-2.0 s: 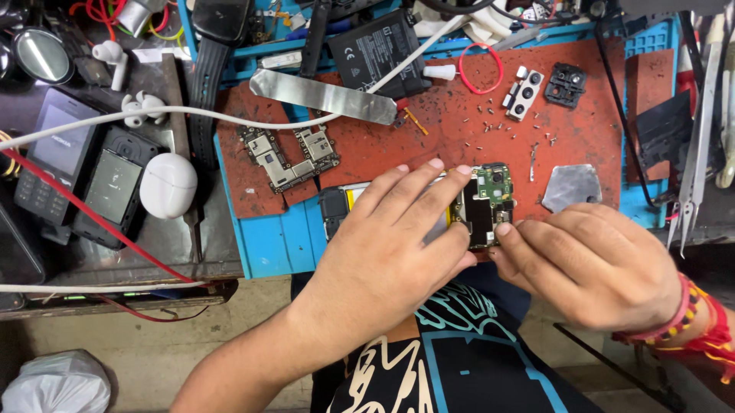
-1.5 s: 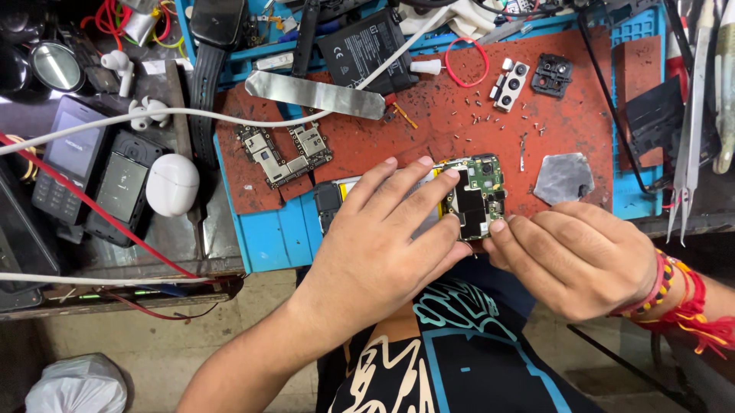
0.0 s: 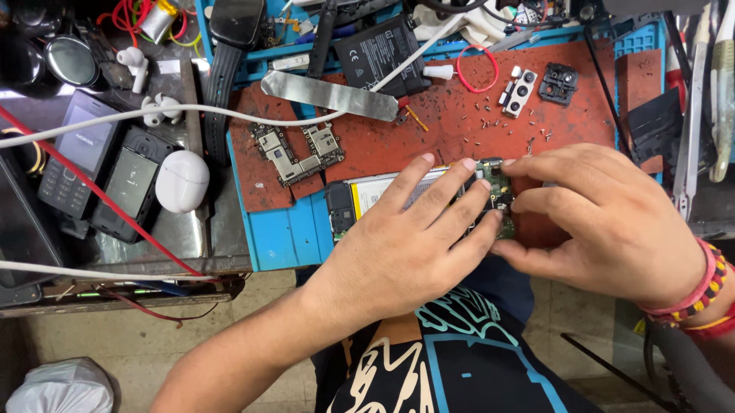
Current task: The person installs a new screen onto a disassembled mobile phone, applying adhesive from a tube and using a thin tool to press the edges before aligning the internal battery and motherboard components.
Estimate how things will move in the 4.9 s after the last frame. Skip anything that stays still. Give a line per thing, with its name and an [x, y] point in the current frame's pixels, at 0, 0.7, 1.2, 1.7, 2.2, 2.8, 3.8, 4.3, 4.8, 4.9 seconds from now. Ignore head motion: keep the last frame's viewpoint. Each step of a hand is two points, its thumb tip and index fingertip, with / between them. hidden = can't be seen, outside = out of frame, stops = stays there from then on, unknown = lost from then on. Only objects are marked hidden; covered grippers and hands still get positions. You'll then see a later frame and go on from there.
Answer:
left hand: [474, 252]/[487, 212] [469, 247]/[485, 205] [462, 258]/[461, 208] [456, 260]/[448, 227] [456, 265]/[457, 227] [467, 260]/[451, 234] [469, 256]/[448, 231] [475, 263]/[478, 211] [469, 263]/[480, 211] [472, 267]/[485, 214]
right hand: [510, 240]/[523, 202] [503, 234]/[515, 196] [506, 241]/[518, 197] [511, 239]/[522, 197] [513, 237]/[523, 196] [512, 238]/[526, 197] [512, 245]/[508, 216] [517, 246]/[509, 225] [540, 240]/[538, 231] [571, 256]/[580, 253]

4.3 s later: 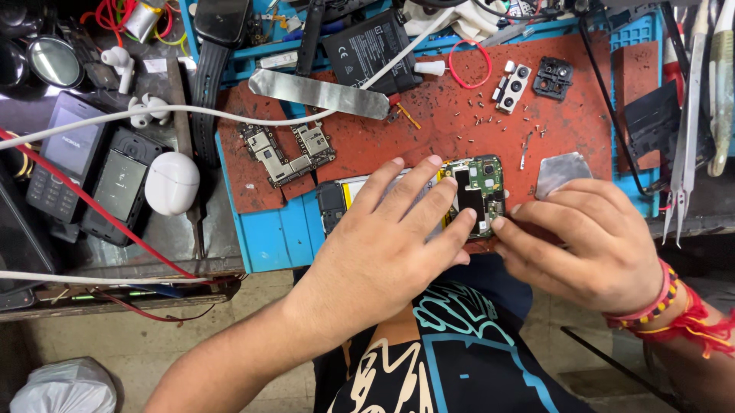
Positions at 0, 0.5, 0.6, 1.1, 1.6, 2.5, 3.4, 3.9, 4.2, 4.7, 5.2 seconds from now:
opened smartphone with exposed battery and board: [413, 206] [411, 208] [415, 209] [423, 217] [421, 240] [470, 335] [497, 364] [496, 360] [499, 363] [499, 361] [478, 343]
left hand: [464, 264]/[467, 212] [459, 264]/[469, 212] [462, 268]/[473, 216] [419, 273]/[438, 190] [417, 287]/[438, 210] [476, 339]/[490, 322] [492, 387]/[507, 353] [493, 387]/[502, 351] [492, 387]/[498, 357] [487, 389]/[493, 359] [475, 362]/[486, 328]
right hand: [508, 246]/[499, 226] [531, 240]/[528, 231] [562, 255]/[570, 252] [458, 286]/[432, 271] [441, 269]/[419, 266] [469, 359]/[454, 328] [523, 356]/[515, 340] [525, 355]/[513, 335] [523, 358]/[513, 343] [520, 359]/[511, 345] [532, 344]/[509, 302]

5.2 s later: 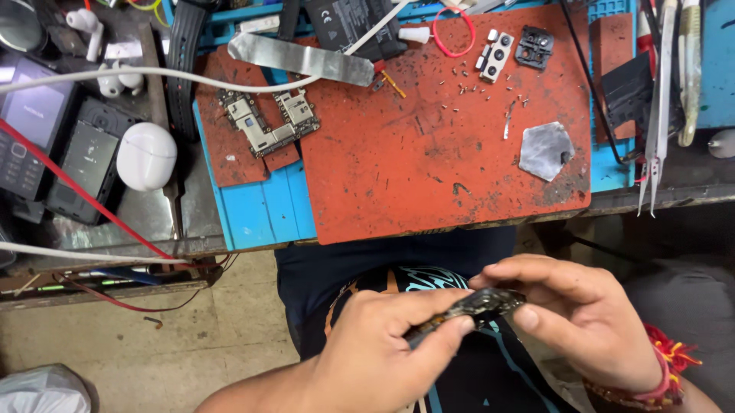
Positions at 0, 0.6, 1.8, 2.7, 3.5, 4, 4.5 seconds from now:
opened smartphone with exposed battery and board: [465, 313] [458, 305] [438, 299] [450, 308] [447, 311] [442, 303] [439, 302]
left hand: [462, 329]/[473, 295] [450, 302]/[459, 278] [425, 294]/[430, 271] [439, 324]/[438, 292] [434, 328]/[435, 296] [429, 320]/[431, 287] [423, 315]/[426, 290]
right hand: [518, 313]/[495, 274] [508, 288]/[488, 267] [464, 305]/[454, 276] [465, 317]/[469, 293] [464, 322]/[466, 295] [460, 312]/[459, 286] [457, 316]/[454, 283]

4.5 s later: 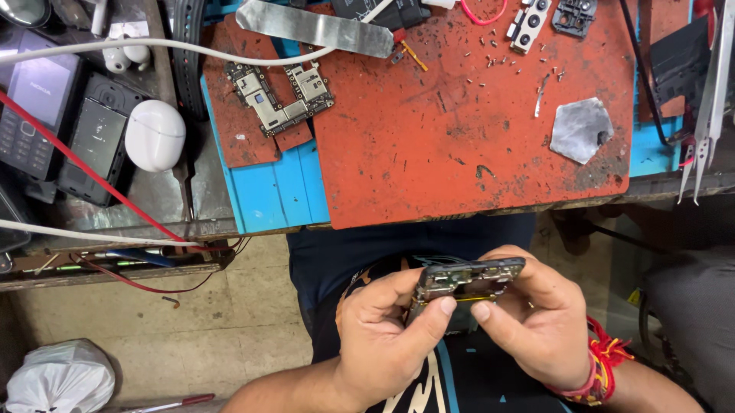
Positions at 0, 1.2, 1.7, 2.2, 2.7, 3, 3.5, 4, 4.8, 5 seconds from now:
opened smartphone with exposed battery and board: [462, 294] [465, 303] [468, 307] [465, 300] [460, 298] [463, 298] stops
left hand: [445, 307]/[449, 281] [445, 319]/[445, 289] [453, 322]/[453, 294] [446, 314]/[445, 288] [442, 309]/[445, 280] [445, 312]/[447, 281] [452, 317]/[452, 284] stops
right hand: [480, 308]/[478, 274] [492, 314]/[481, 292] [493, 312]/[483, 293] [493, 307]/[481, 287] [499, 293]/[492, 267] [505, 296]/[497, 273] [515, 297]/[503, 275] [519, 295]/[513, 277] [520, 288]/[535, 241] [521, 288]/[525, 250]

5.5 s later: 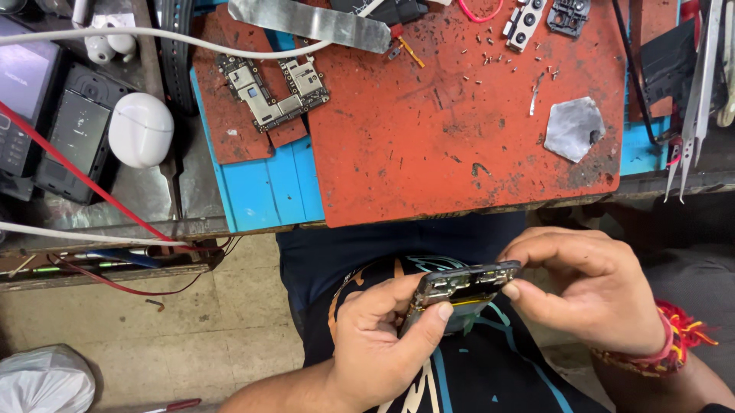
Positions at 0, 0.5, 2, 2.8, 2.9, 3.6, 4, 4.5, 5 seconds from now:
opened smartphone with exposed battery and board: [459, 296] [465, 301] [472, 306] [471, 305] [471, 305] [476, 284] [488, 262] [488, 179] [496, 176]
left hand: [444, 313]/[448, 282] [449, 319]/[453, 286] [460, 320]/[458, 288] [458, 320]/[459, 287] [458, 321]/[460, 287] [470, 304]/[440, 227] [457, 289]/[454, 209] [431, 210]/[495, 123] [453, 215]/[501, 152]
right hand: [510, 291]/[505, 267] [516, 287]/[511, 270] [526, 285]/[518, 267] [526, 287]/[520, 271] [524, 287]/[518, 271] [519, 274]/[515, 250] [545, 263]/[542, 235] [690, 161]/[709, 142] outside

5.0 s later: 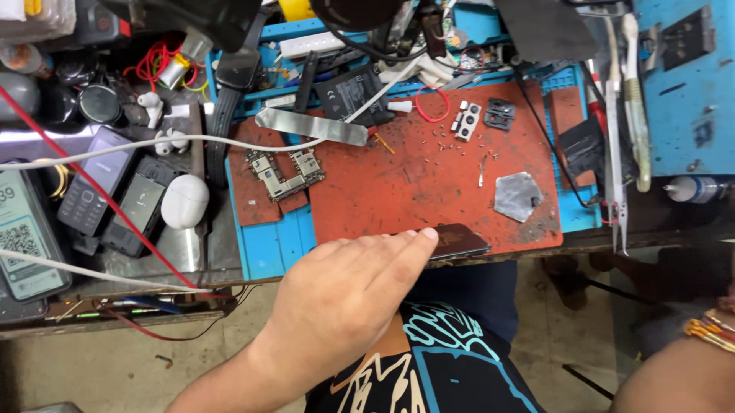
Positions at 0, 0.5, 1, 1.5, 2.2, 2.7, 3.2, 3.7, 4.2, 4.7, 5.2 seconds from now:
opened smartphone with exposed battery and board: [425, 247] [407, 251] [395, 257] [398, 252] [401, 247] [403, 249] [402, 247] [402, 245] [402, 249] [397, 249] [395, 249]
blue and white adhesive tube: [703, 189] hidden hidden hidden [642, 306] [641, 235] [631, 229] [665, 220] [600, 271] [590, 284] [582, 285]
left hand: [398, 275]/[424, 230] [410, 289]/[423, 261] [397, 282]/[419, 258] [398, 275]/[421, 254] [403, 293]/[427, 260] [409, 296]/[430, 264] [409, 289]/[431, 255] [411, 297]/[437, 263] [413, 300]/[429, 270] [408, 295]/[419, 267] [408, 297]/[414, 274]
right hand: [723, 220]/[732, 208] [637, 206]/[633, 195] [583, 192]/[572, 184] [590, 204]/[569, 197] [617, 275]/[604, 217] [676, 280]/[695, 230] [670, 250]/[663, 202] [718, 238]/[703, 224] [641, 280]/[667, 272] [643, 306]/[657, 291] [639, 314]/[653, 295]

